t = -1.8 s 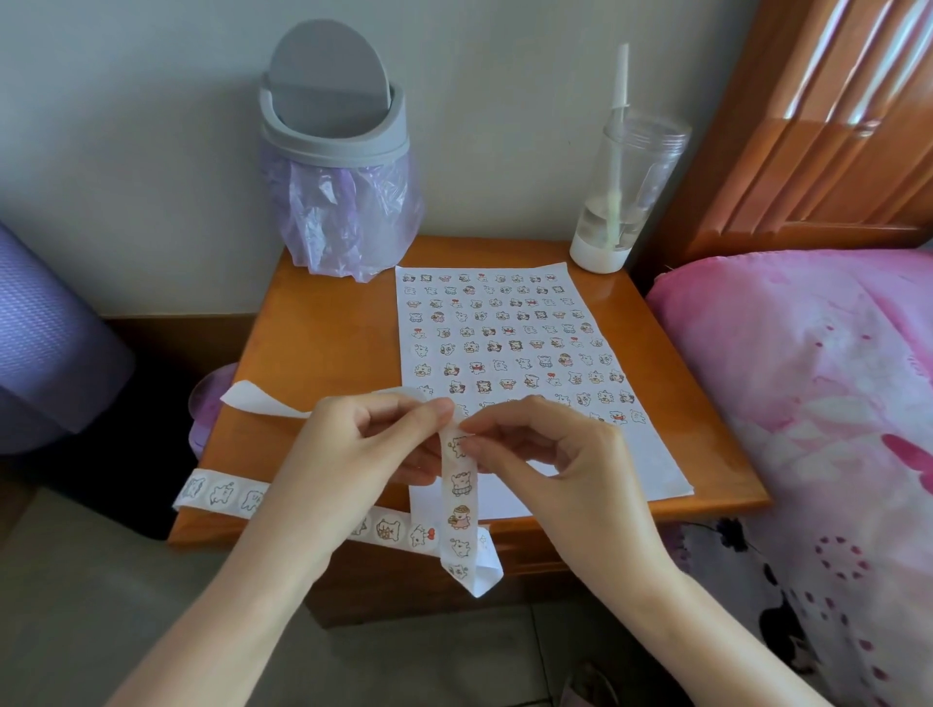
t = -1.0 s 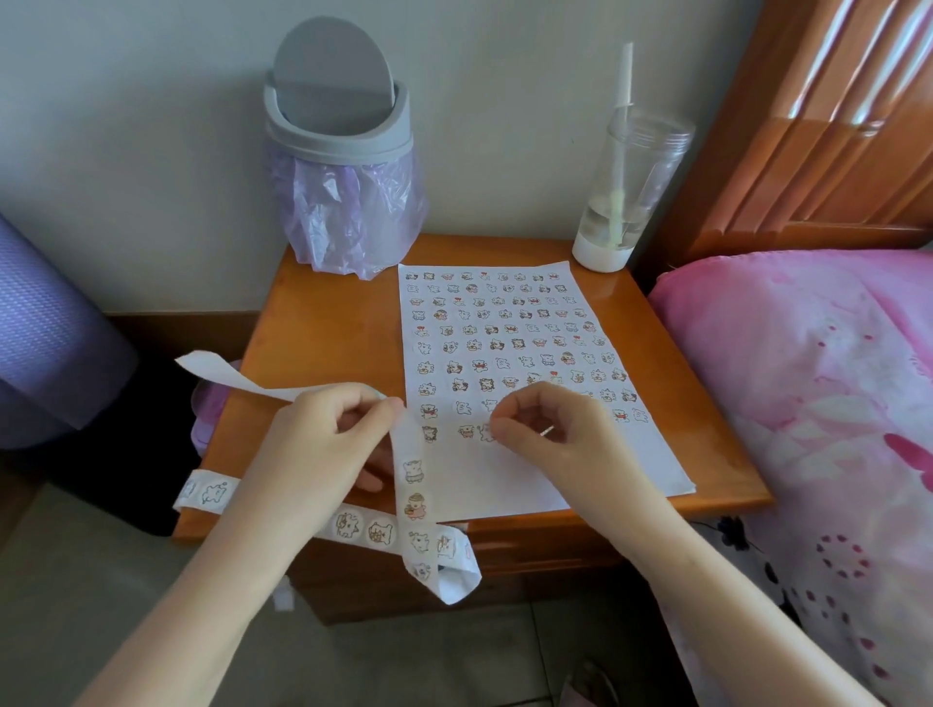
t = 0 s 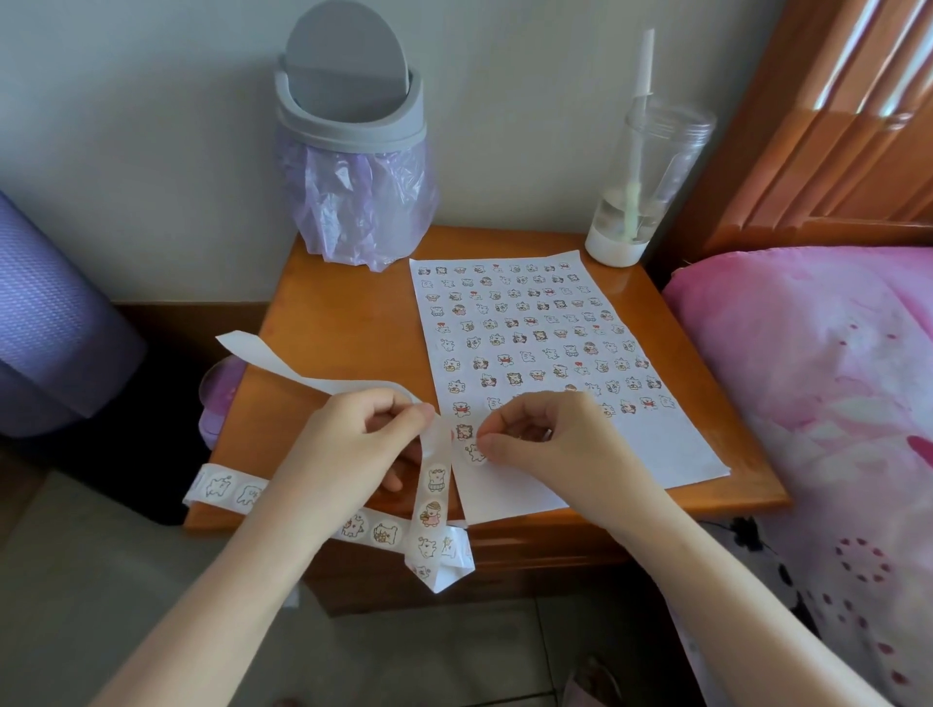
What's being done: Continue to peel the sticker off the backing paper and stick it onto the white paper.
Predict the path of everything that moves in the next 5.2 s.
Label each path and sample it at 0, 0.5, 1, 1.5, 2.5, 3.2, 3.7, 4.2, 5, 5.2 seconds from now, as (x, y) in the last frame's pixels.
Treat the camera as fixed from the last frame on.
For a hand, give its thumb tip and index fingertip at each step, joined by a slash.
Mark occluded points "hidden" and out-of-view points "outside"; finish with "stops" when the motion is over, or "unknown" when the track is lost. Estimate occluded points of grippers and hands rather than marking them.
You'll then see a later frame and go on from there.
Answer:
small cartoon sticker: (436, 478) (438, 480) (438, 482) (440, 482) (427, 456) (441, 427) (446, 426) (450, 429) (507, 446) (505, 447)
small cartoon sticker: (432, 513) (432, 515) (434, 517) (435, 519) (424, 489) (443, 461) (446, 459) (448, 463) (445, 473) (444, 475)
small cartoon sticker: (426, 545) (427, 547) (428, 549) (429, 551) (421, 523) (444, 498) (446, 495) (448, 498) (442, 508) (441, 510)
small cartoon sticker: hidden hidden hidden hidden (417, 554) (441, 531) (444, 529) (445, 532) (433, 542) (433, 543)
left hand: (428, 398)/(439, 429) (429, 398)/(438, 428) (432, 400)/(438, 428) (432, 400)/(435, 429) (419, 376)/(434, 392) (437, 390)/(449, 412) (441, 388)/(459, 408) (445, 390)/(459, 405) (439, 402)/(447, 420) (440, 402)/(446, 421)
right hand: (473, 435)/(472, 434) (468, 436)/(468, 434) (466, 437)/(470, 439) (466, 438)/(469, 434) (458, 406)/(462, 405) (445, 426)/(438, 407) (448, 425)/(444, 407) (451, 420)/(455, 413) (503, 427)/(503, 430) (501, 429)/(498, 429)

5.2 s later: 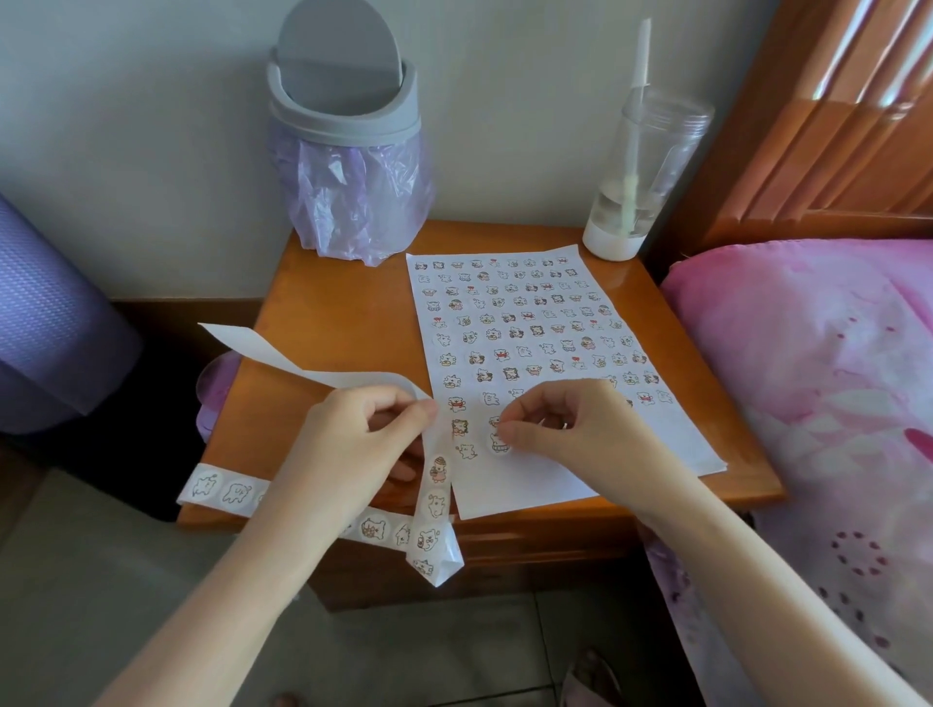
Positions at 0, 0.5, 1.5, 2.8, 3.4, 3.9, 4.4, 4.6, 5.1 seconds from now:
long sticker backing strip: (436, 485) (436, 486) (436, 487) (450, 480) stops
small cartoon sticker: (439, 469) (439, 470) (439, 472) (442, 426) (445, 428) (445, 434) (546, 427) (529, 436) (528, 439)
small cartoon sticker: (436, 504) (436, 505) (435, 506) (449, 463) (455, 464) (453, 468) (454, 476) stops
small cartoon sticker: (427, 538) (427, 540) (426, 540) (453, 502) (464, 502) (457, 505) (457, 512) stops
small cartoon sticker: (424, 567) (424, 568) (423, 568) (461, 542) (476, 541) (464, 545) (464, 552) stops
small cartoon sticker: hidden hidden hidden (471, 575) (490, 572) hidden hidden hidden hidden
left hand: (435, 397)/(441, 416) (433, 398)/(439, 419) (432, 399)/(437, 423) (438, 371)/(451, 404) (442, 384)/(454, 408) (440, 389)/(448, 414) (445, 403)/(455, 420) stops
right hand: (496, 423)/(493, 423) (494, 427)/(490, 428) (480, 425)/(497, 413) (449, 427)/(442, 410) (452, 428)/(443, 413) (440, 435)/(452, 430) (540, 414)/(540, 414) (521, 424)/(523, 424) (518, 425)/(521, 424)

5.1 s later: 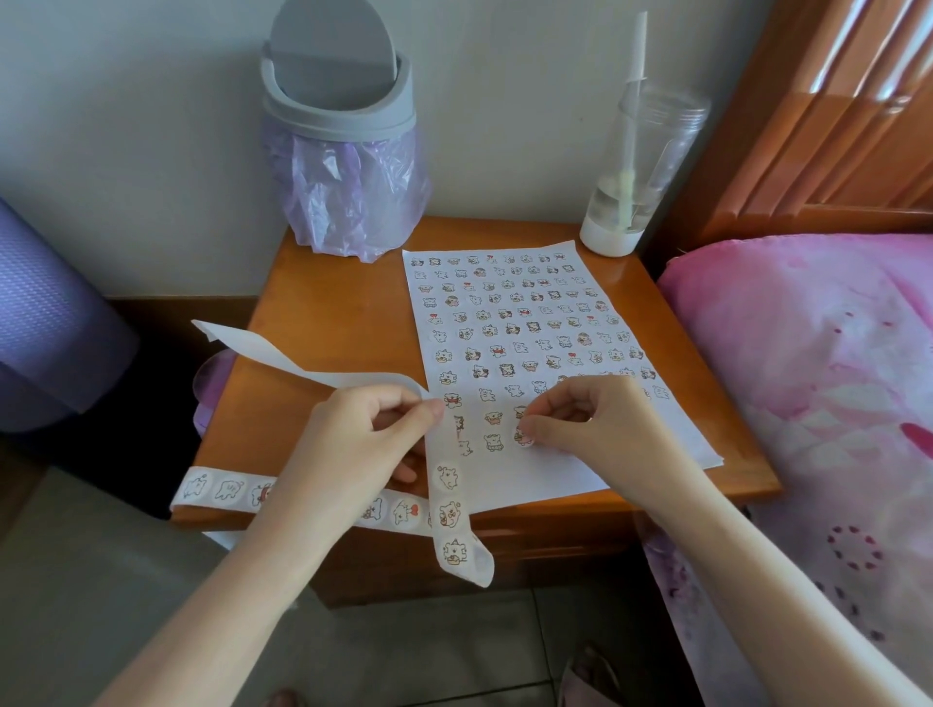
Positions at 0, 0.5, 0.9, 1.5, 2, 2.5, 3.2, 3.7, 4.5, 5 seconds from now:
long sticker backing strip: (448, 475) (448, 475) (447, 476) (448, 475) (448, 476) (442, 452) (466, 454) stops
small cartoon sticker: (448, 477) (448, 477) (447, 476) (448, 475) (448, 477) (442, 449) (460, 434) (456, 435) (454, 432) (462, 433)
small cartoon sticker: (450, 513) (450, 513) (448, 514) (449, 513) (449, 514) (450, 489) (473, 468) (467, 470) (461, 468) (470, 467)
small cartoon sticker: (455, 552) (454, 553) (454, 552) (455, 552) (454, 552) (458, 531) (491, 504) (485, 506) (474, 503) (481, 505)
small cartoon sticker: hidden hidden hidden hidden hidden (472, 564) (507, 537) (503, 540) (488, 542) (494, 542)
left hand: (440, 401)/(448, 422) (439, 397)/(446, 418) (440, 398)/(447, 416) (440, 399)/(448, 419) (440, 399)/(448, 421) (430, 373)/(445, 390) (456, 396)/(467, 416) stops
right hand: (514, 421)/(517, 420) (511, 423)/(514, 420) (512, 423)/(514, 420) (516, 415)/(530, 399) (508, 426)/(531, 405) (455, 433)/(461, 412) (470, 425)/(455, 407) (465, 425)/(452, 405) (465, 425)/(452, 409) (464, 418)/(469, 422)

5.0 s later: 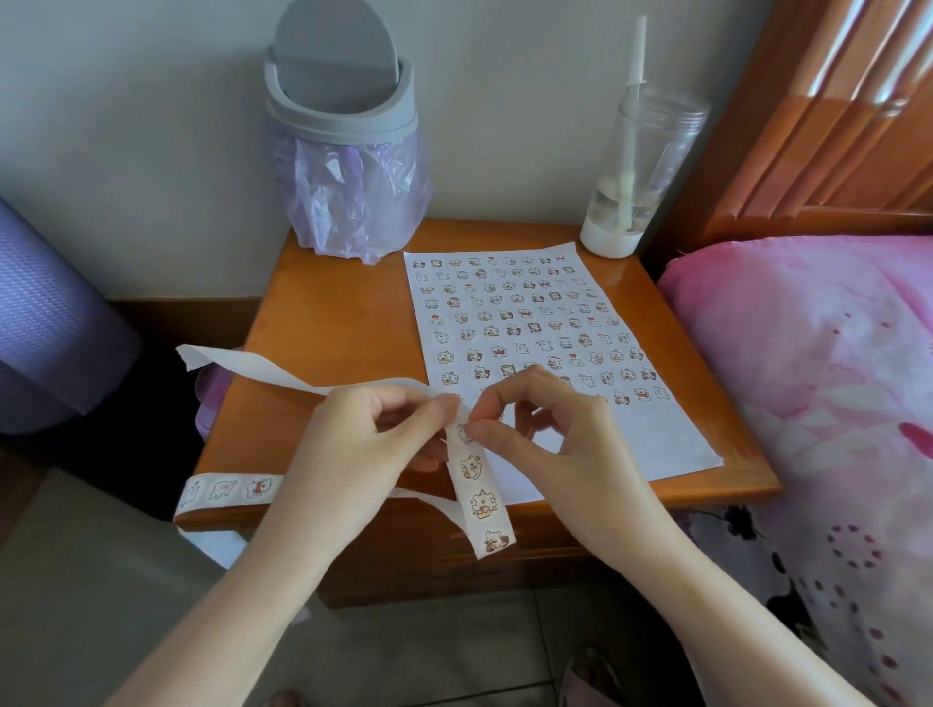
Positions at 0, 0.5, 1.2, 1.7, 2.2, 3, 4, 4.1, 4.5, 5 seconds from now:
long sticker backing strip: (466, 453) (463, 458) (462, 459) (462, 460) (463, 460) (452, 431) (469, 437) (472, 437) (466, 435) (464, 448)
small cartoon sticker: (465, 433) (559, 420) (551, 430) (552, 432) (551, 433) hidden hidden hidden hidden (550, 434)
small cartoon sticker: (472, 466) (469, 477) (467, 478) (468, 479) (468, 478) (459, 450) (472, 429) (473, 432) (500, 401) (582, 421)
small cartoon sticker: (484, 504) (481, 513) (476, 516) (478, 515) (479, 515) (472, 487) (487, 463) (488, 465) (476, 461) (475, 474)
small cartoon sticker: (497, 541) (492, 549) (489, 552) (490, 552) (490, 550) (484, 520) (494, 494) (494, 495) hidden hidden
left hand: (456, 396)/(468, 418) (456, 411)/(464, 430) (452, 414)/(460, 432) (452, 414)/(459, 430) (454, 414)/(458, 428) (439, 387)/(449, 395) (466, 397)/(476, 413) (468, 399)/(476, 422) (451, 398)/(461, 420) (454, 421)/(461, 425)
right hand: (466, 419)/(472, 422) (557, 407)/(554, 407) (544, 422)/(543, 416) (543, 423)/(542, 415) (546, 420)/(550, 397) (508, 391)/(496, 394) (479, 421)/(473, 409) (477, 423)/(481, 417) (508, 401)/(505, 396) (576, 407)/(573, 412)

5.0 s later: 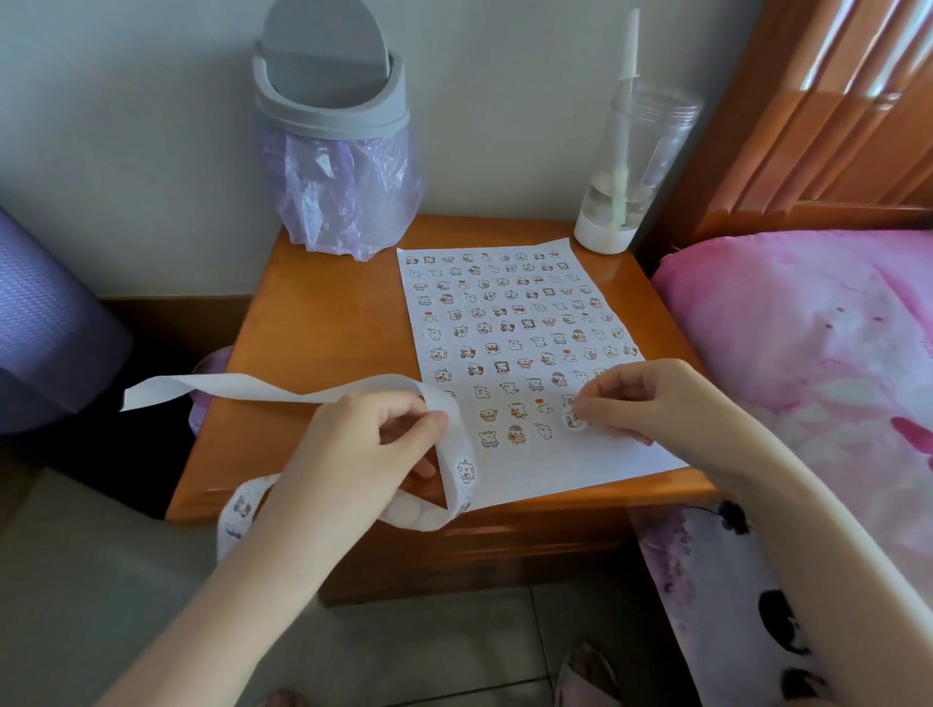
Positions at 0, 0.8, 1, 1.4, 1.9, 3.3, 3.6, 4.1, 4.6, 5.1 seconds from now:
long sticker backing strip: (456, 445) (454, 444) (454, 444) (453, 444) (454, 444) (453, 433) (452, 432) (451, 414) (448, 426) (449, 427)
small cartoon sticker: (466, 471) (463, 469) (463, 469) (462, 469) (463, 469) (462, 433) (461, 434) (477, 417) (597, 410) (590, 421)
left hand: (446, 418)/(453, 422) (444, 415)/(451, 417) (443, 417)/(449, 415) (443, 416)/(450, 418) (441, 415)/(448, 415) (454, 390)/(463, 419) (450, 387)/(464, 418) (437, 380)/(448, 417) (441, 394)/(446, 414) (442, 397)/(445, 420)
right hand: (568, 403)/(566, 408) (560, 413)/(564, 412) (558, 413)/(562, 411) (556, 418)/(570, 403) (564, 408)/(575, 406) (472, 429)/(458, 411) (471, 428)/(458, 414) (480, 409)/(478, 408) (592, 399)/(590, 402) (581, 406)/(581, 407)

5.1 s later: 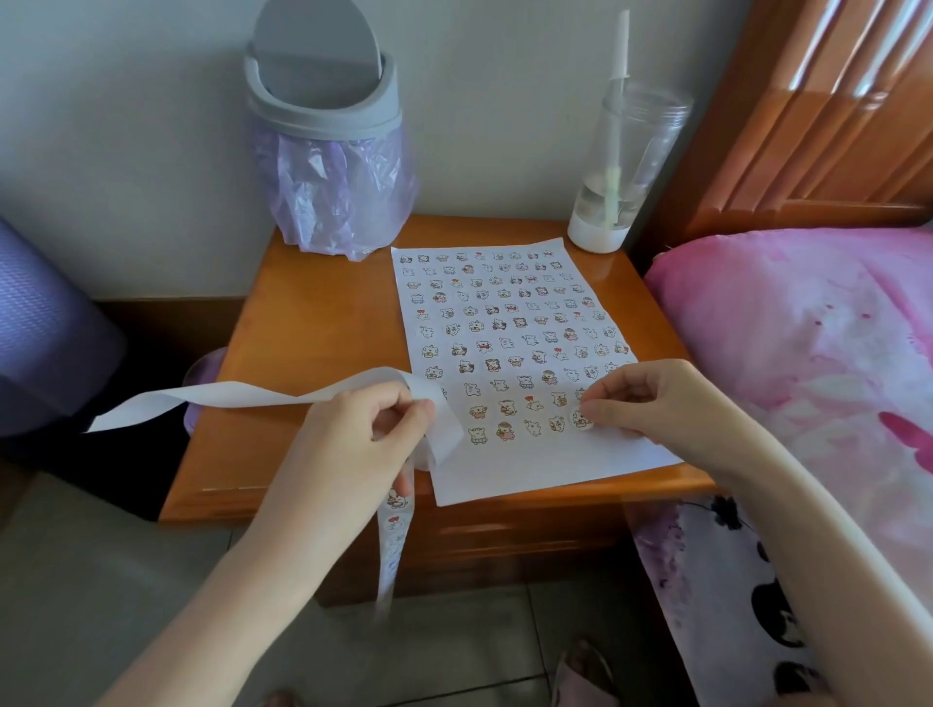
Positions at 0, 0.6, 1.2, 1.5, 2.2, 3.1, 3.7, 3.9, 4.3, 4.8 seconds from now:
long sticker backing strip: (443, 426) (441, 426) (440, 426) (440, 425) (415, 405) (423, 420) (429, 421) (432, 422) (435, 422) (442, 419)
small cartoon sticker: hidden hidden hidden hidden hidden (435, 412) (440, 415) (447, 416) (448, 419) (532, 373)
left hand: (436, 396)/(438, 419) (432, 394)/(435, 419) (429, 396)/(432, 415) (427, 394)/(431, 421) (399, 355)/(419, 378) (430, 375)/(439, 413) (436, 378)/(446, 407) stops
right hand: (574, 404)/(574, 405) (574, 406)/(574, 406) (562, 409)/(583, 393) (571, 404)/(585, 396) (441, 415)/(439, 386) (446, 409)/(435, 387) (448, 408)/(442, 395) (452, 404)/(448, 390) (448, 406)/(450, 400) (535, 361)/(532, 362)

